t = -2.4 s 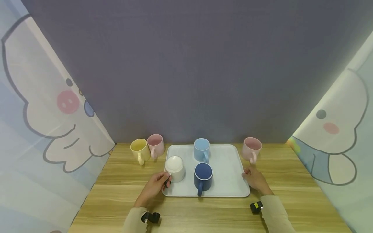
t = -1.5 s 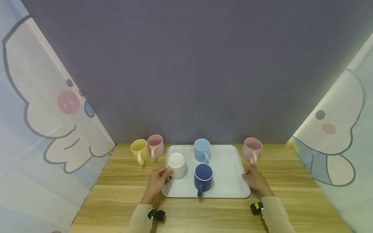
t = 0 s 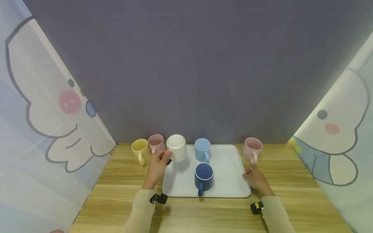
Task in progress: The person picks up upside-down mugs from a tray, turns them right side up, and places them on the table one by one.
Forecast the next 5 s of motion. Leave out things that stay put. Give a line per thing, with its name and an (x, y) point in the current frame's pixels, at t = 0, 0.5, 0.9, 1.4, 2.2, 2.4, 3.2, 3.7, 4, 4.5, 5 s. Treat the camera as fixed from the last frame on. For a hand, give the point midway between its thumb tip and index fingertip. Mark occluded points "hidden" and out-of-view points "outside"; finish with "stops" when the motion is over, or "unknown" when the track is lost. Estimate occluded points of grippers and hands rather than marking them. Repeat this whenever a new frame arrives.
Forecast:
white mug with black handle: (177, 148) (177, 146) (176, 144) (178, 144) (180, 144) (180, 144) (180, 144) (187, 144) (191, 144) stops
left hand: (168, 155) (168, 153) (167, 153) (168, 154) (170, 155) (170, 156) (172, 156) (178, 156) (182, 157) (184, 157) (187, 158)
right hand: (248, 178) (248, 178) (248, 178) (248, 177) (248, 177) (248, 177) (241, 169) (205, 163) (201, 162) stops

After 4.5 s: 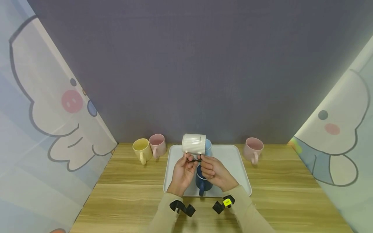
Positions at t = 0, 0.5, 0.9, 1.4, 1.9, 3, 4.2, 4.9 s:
white mug with black handle: (194, 144) (194, 144) (197, 143) (206, 145) (218, 147) (255, 166) (270, 159) (270, 159)
left hand: (186, 157) (188, 158) (194, 160) (181, 163) (165, 170) (165, 172) stops
right hand: (201, 159) (202, 159) (206, 159) (213, 163) (226, 164) (261, 180) (272, 169) (275, 170)

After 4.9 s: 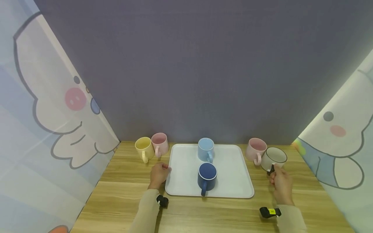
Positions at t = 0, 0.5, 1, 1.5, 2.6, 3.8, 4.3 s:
light blue mug: (206, 150) (206, 150) (206, 150) (206, 150) (209, 152) (215, 145) (214, 141)
right hand: (278, 171) (255, 164) (226, 164) (212, 160) (218, 162) (224, 155) (224, 151)

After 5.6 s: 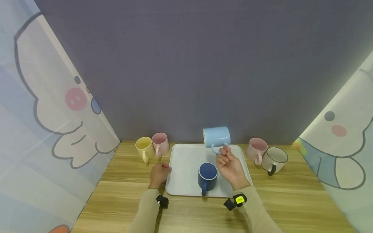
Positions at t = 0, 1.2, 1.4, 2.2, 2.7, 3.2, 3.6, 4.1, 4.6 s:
light blue mug: (217, 137) (213, 137) (211, 138) (205, 140) (187, 143) (160, 160) (145, 169) (134, 165) (135, 162)
left hand: (168, 172) (189, 156) (201, 153) (202, 153) (183, 159) (151, 174) (133, 183) (128, 176) (131, 174)
right hand: (230, 151) (224, 152) (222, 154) (217, 154) (235, 163) (252, 176) stops

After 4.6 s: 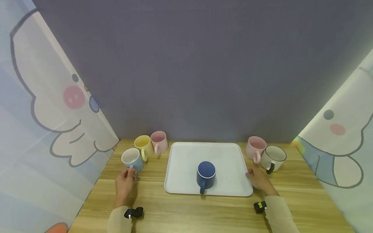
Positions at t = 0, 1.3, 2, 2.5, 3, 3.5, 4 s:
dark blue mug: (206, 175) (206, 175) (206, 175) (206, 174) (205, 170) (206, 170) (204, 166)
left hand: (129, 172) (132, 166) (196, 185) (208, 191) (204, 185) (205, 183) (204, 180)

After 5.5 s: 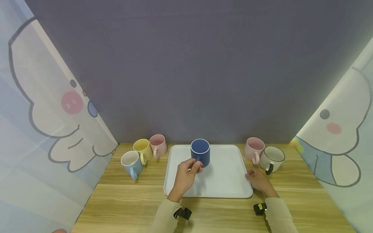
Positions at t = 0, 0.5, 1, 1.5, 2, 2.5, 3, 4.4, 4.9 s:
dark blue mug: (200, 153) (200, 152) (198, 151) (196, 150) (196, 150) (199, 151) (199, 150) (239, 156) (258, 164)
left hand: (202, 167) (198, 165) (191, 163) (188, 162) (188, 162) (190, 161) (191, 163) (164, 175) (164, 176)
right hand: (250, 178) (250, 178) (250, 178) (250, 179) (245, 173) (210, 170) (209, 163) (244, 173) (263, 181)

